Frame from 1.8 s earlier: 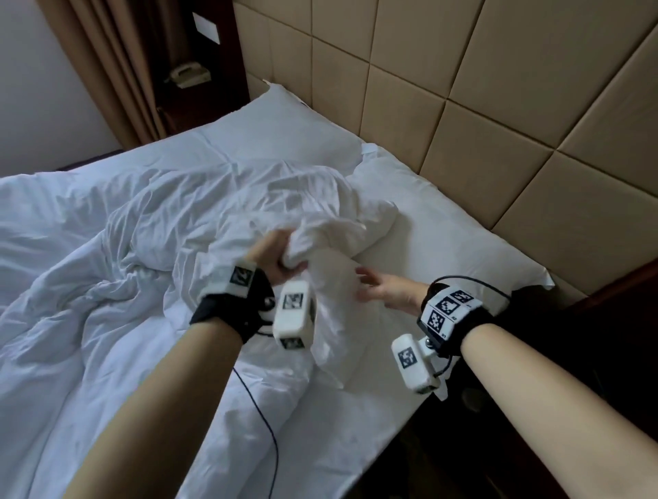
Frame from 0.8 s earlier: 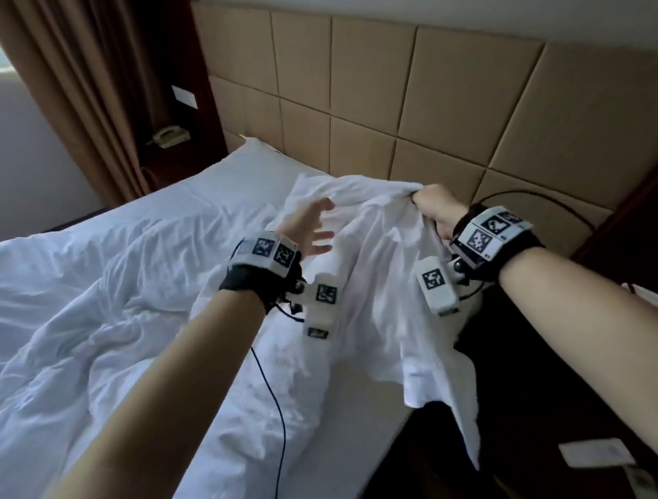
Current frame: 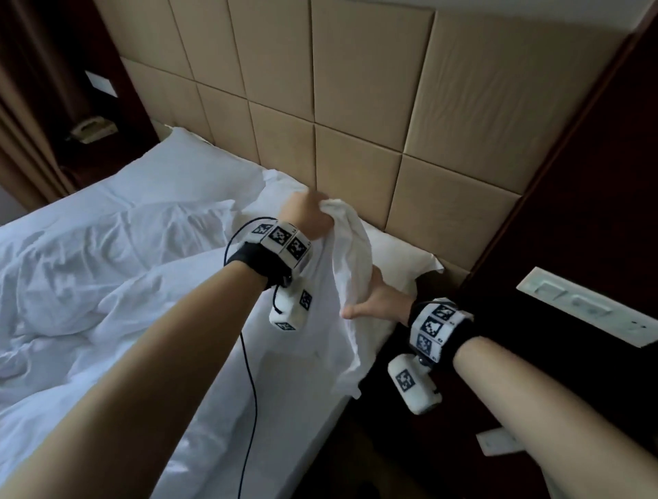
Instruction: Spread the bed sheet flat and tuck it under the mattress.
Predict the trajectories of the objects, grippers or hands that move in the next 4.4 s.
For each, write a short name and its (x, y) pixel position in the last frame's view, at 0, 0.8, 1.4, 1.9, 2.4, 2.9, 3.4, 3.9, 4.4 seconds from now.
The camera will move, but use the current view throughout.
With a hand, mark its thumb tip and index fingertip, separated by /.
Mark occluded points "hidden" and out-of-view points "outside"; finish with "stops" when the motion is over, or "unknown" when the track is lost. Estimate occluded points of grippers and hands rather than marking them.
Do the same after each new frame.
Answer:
white bed sheet: (159, 298) (262, 337) (302, 297) (297, 304) (293, 320) (289, 299) (249, 317) (96, 356) (96, 356)
left hand: (323, 212)/(326, 216) (320, 256)/(317, 239) (355, 224)/(357, 225) (353, 256)/(356, 240) (359, 261)/(355, 265) (376, 275)/(373, 254) (367, 288)/(366, 277) (303, 386)/(306, 386) outside
right hand: (335, 315)/(359, 267) (466, 273)/(467, 278) (459, 305)/(460, 305) (412, 318)/(433, 320) (418, 344)/(421, 350) (407, 341)/(405, 341) (407, 346)/(400, 344) (371, 394)/(362, 402) outside

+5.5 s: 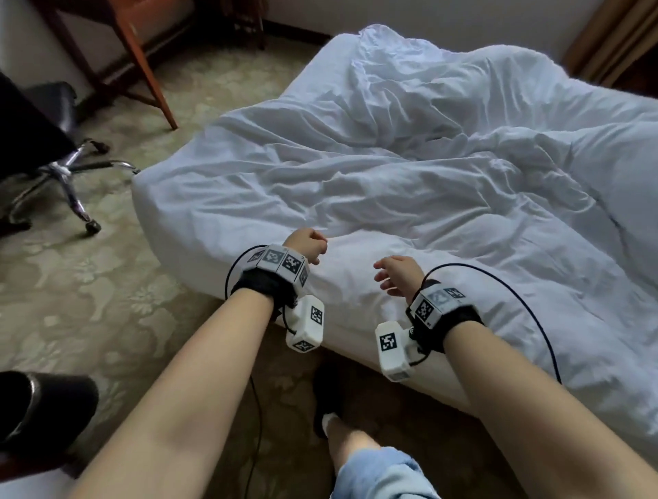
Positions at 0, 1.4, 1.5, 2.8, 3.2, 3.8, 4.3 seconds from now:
white bed sheet: (452, 190) (257, 124) (261, 129) (234, 115) (258, 110) (239, 114) (189, 109)
left hand: (321, 246)/(327, 246) (123, 177)/(113, 180) (129, 186)/(114, 185) (134, 193)/(161, 184) (144, 180)/(170, 156) (120, 182)/(122, 192) (41, 128)/(49, 124)
right hand: (379, 265)/(375, 268) (175, 160)/(172, 165) (168, 163)/(163, 166) (194, 166)/(207, 171) (202, 131)/(206, 129) (191, 144)/(231, 144) (143, 185)/(155, 180)

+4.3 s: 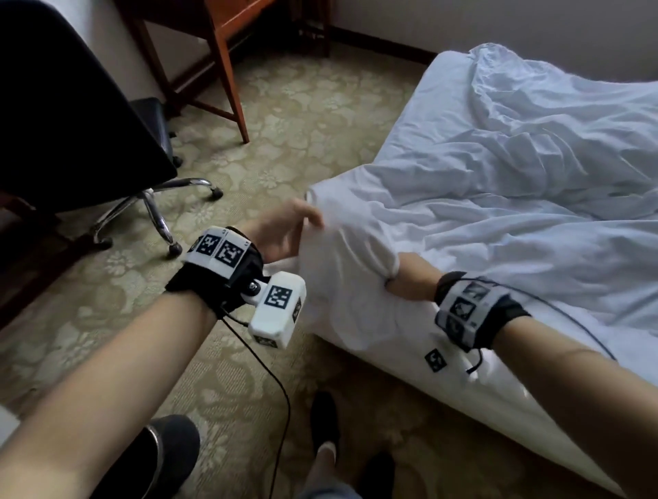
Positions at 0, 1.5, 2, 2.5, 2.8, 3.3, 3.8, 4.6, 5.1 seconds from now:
white bed sheet: (524, 221) (471, 203) (465, 247) (547, 275) (547, 275) (547, 275) (493, 265) (478, 239) (494, 254)
left hand: (329, 234)/(333, 226) (251, 168)/(265, 180) (203, 327)/(205, 323) (274, 314)/(276, 319) (320, 325)/(321, 329) (407, 367)/(413, 375) (434, 347)/(432, 314) (415, 313)/(414, 307) (410, 328)/(413, 322)
right hand: (385, 280)/(382, 265) (341, 292)/(354, 279) (325, 350)/(324, 353) (391, 381)/(388, 385) (439, 408)/(432, 410) (529, 464)/(527, 467) (529, 420)/(526, 430) (539, 459)/(540, 443) (561, 498)/(564, 485)

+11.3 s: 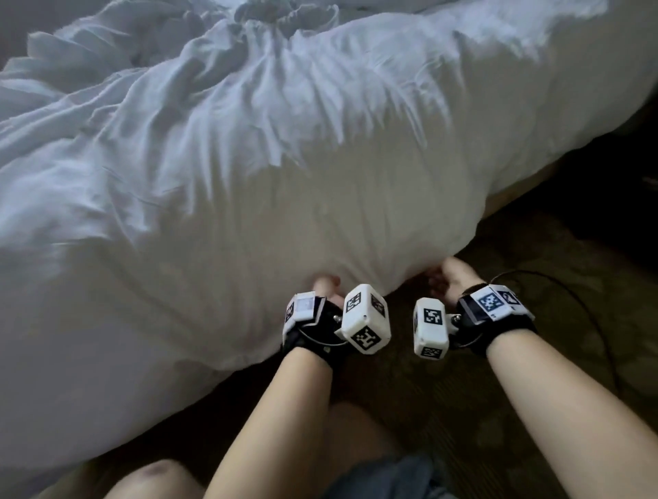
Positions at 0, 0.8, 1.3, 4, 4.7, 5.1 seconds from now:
white bed sheet: (278, 175) (365, 61) (428, 88) (461, 105) (460, 108) (277, 171)
left hand: (344, 278)/(347, 282) (490, 141)/(500, 127) (542, 167)/(539, 176) (535, 167)/(518, 184) (515, 189)/(525, 189) (545, 177)/(557, 170)
right hand: (433, 264)/(428, 264) (556, 179)/(546, 167) (623, 178)/(613, 169) (600, 122)/(566, 140) (599, 153)/(602, 149) (617, 124)/(615, 123)

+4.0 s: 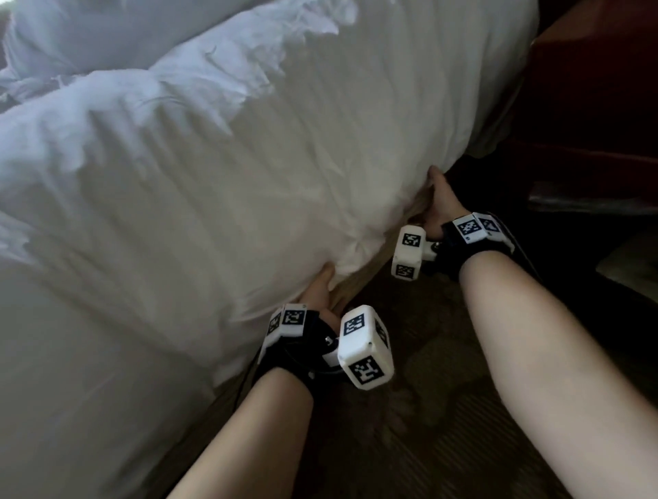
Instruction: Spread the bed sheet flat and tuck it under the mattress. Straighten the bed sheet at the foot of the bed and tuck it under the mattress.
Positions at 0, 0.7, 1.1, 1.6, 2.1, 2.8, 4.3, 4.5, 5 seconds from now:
white bed sheet: (226, 180) (218, 187) (148, 261) stops
left hand: (342, 257)/(342, 276) (330, 291)/(346, 287) (326, 297)/(326, 294) outside unknown
right hand: (421, 163)/(398, 189) (442, 202)/(439, 199) (416, 181)/(404, 184) outside unknown

